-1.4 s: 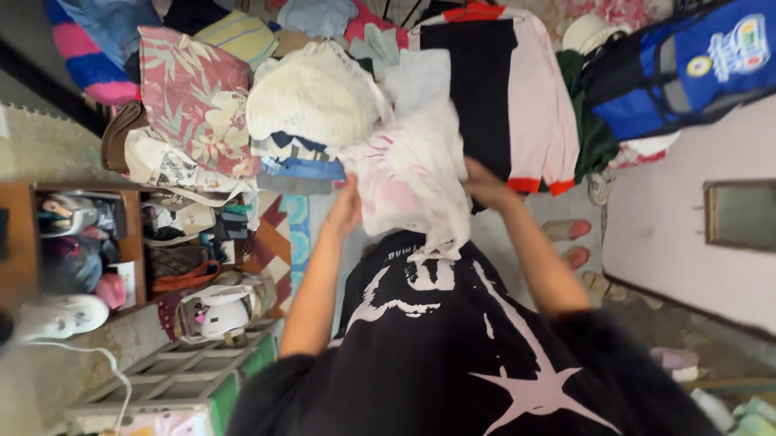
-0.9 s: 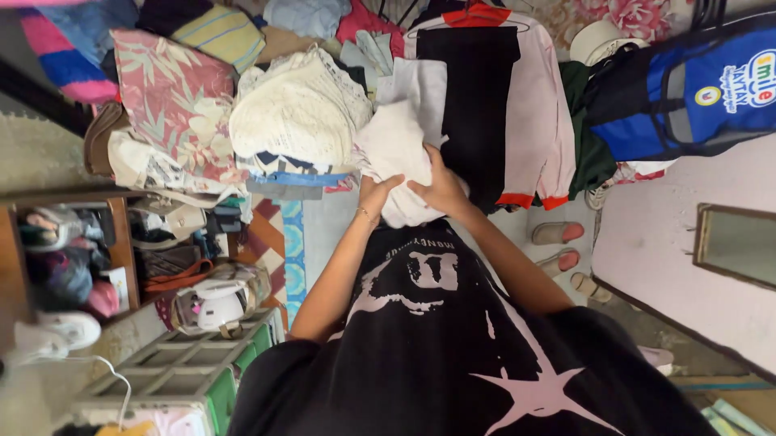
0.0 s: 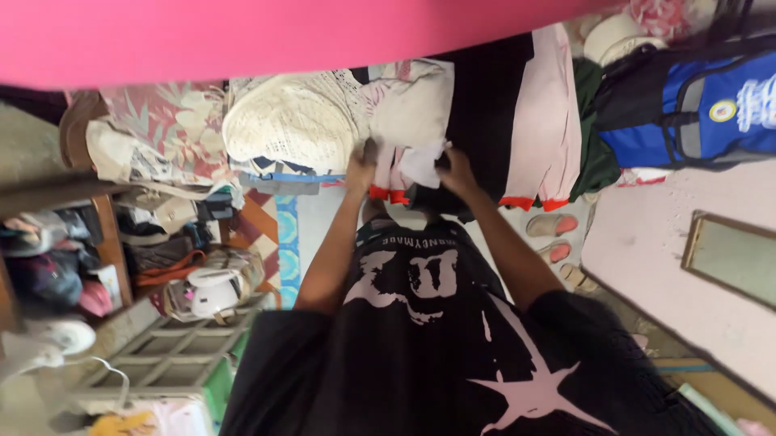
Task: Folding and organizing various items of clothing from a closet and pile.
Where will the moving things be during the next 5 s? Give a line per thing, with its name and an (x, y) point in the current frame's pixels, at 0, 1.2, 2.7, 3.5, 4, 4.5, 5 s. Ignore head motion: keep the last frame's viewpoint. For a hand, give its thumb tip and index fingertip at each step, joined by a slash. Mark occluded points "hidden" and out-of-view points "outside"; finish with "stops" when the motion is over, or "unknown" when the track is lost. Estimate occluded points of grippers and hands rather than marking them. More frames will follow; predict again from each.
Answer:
left hand: (373, 155)/(364, 147) outside outside outside outside outside outside
right hand: (435, 168)/(441, 141) outside outside outside outside outside outside

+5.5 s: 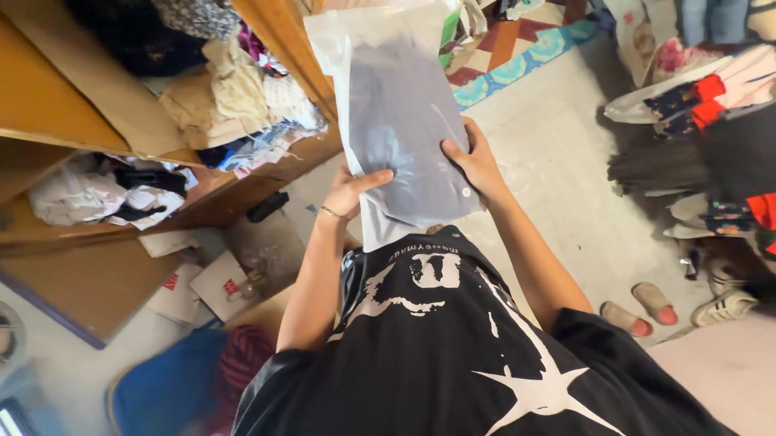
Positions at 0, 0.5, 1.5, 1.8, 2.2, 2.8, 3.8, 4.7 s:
dark garment in frosted plastic bag: (398, 121) (548, 96) outside outside outside outside outside hidden
left hand: (385, 174)/(380, 148) (484, 146)/(479, 122) (730, 3)/outside outside outside outside outside (521, 146)/(520, 143)
right hand: (443, 140)/(446, 120) (575, 135)/(571, 116) outside outside outside outside outside (541, 55)/(522, 57)

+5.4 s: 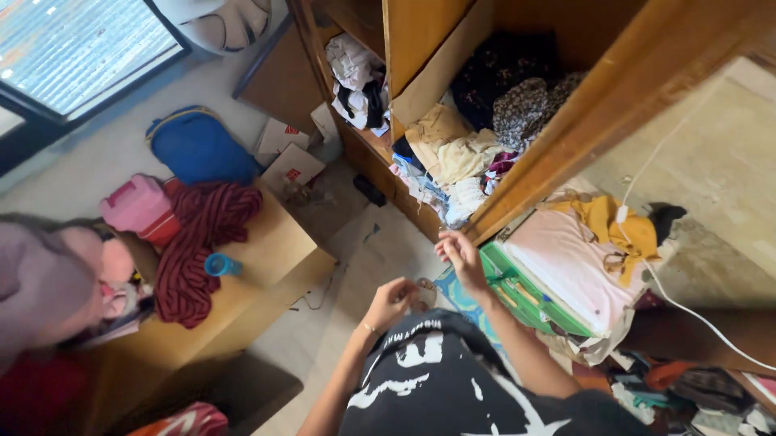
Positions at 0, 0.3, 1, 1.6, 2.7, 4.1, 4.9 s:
navy floral garment: (500, 73) (500, 73) (491, 64) (491, 16) (422, 298) (423, 252) (413, 279)
left hand: (413, 294)/(416, 289) (380, 210)/(385, 210) (363, 137)/(367, 138) (375, 123)/(379, 128) (418, 268)/(436, 258) (404, 204)/(418, 193) (379, 225)/(392, 246)
right hand: (446, 242)/(439, 236) (430, 169)/(426, 167) (512, 84)/(537, 76) (539, 13)/(556, 16) (441, 358)/(456, 324) (450, 310)/(471, 313) (491, 321)/(482, 320)

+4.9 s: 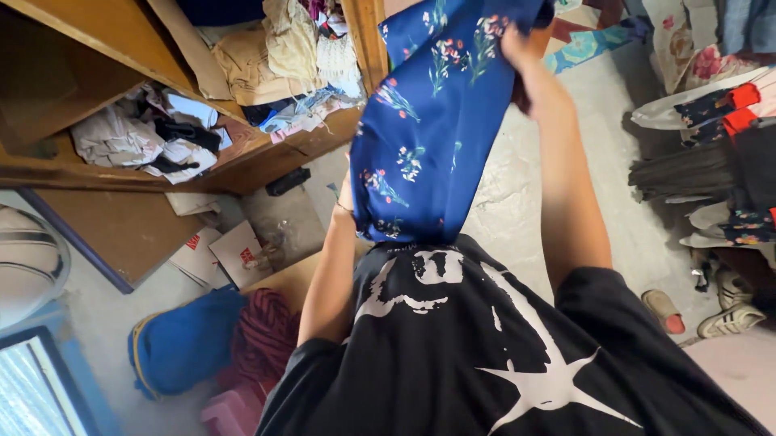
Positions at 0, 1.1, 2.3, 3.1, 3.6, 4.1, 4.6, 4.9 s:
navy floral garment: (430, 121) (396, 123) (412, 126) (332, 127) (334, 134) (354, 124) (468, 80) (444, 77)
left hand: (352, 154)/(377, 149) (333, 146)/(346, 142) (297, 119)/(294, 113) (105, 87)/(122, 96) (141, 88)/(145, 109) (366, 66)/(358, 54) (392, 155)/(371, 110) (317, 94)/(313, 87)
right hand: (507, 43)/(497, 59) (473, 71)/(456, 56) (540, 82)/(542, 80) (563, 144)/(581, 134) (586, 134)/(596, 121) (394, 159)/(398, 83) (424, 97)/(415, 46) (512, 46)/(490, 11)

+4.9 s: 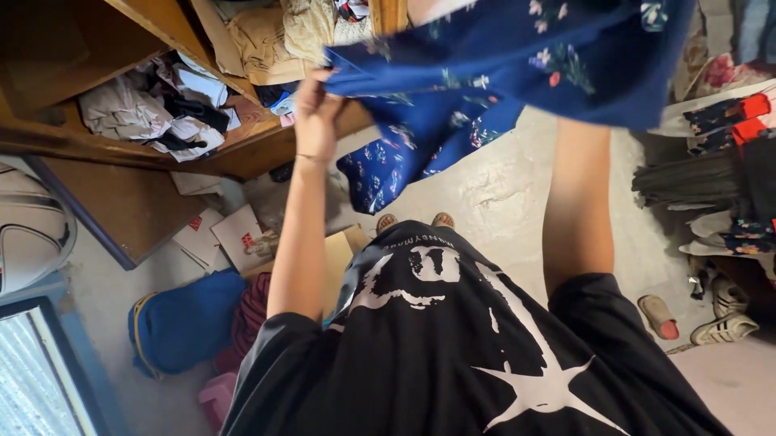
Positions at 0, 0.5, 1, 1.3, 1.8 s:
navy floral garment: (473, 79) (448, 102) (419, 97) (421, 157) (406, 157)
left hand: (343, 90)/(340, 82) (308, 102)/(302, 82) (316, 125)/(338, 113) (359, 151)/(362, 141) (374, 189)/(379, 194)
right hand: (544, 52)/(524, 15) (586, 42)/(572, 20) (516, 90)/(491, 80) (491, 120)/(486, 121) (461, 163)/(451, 167)

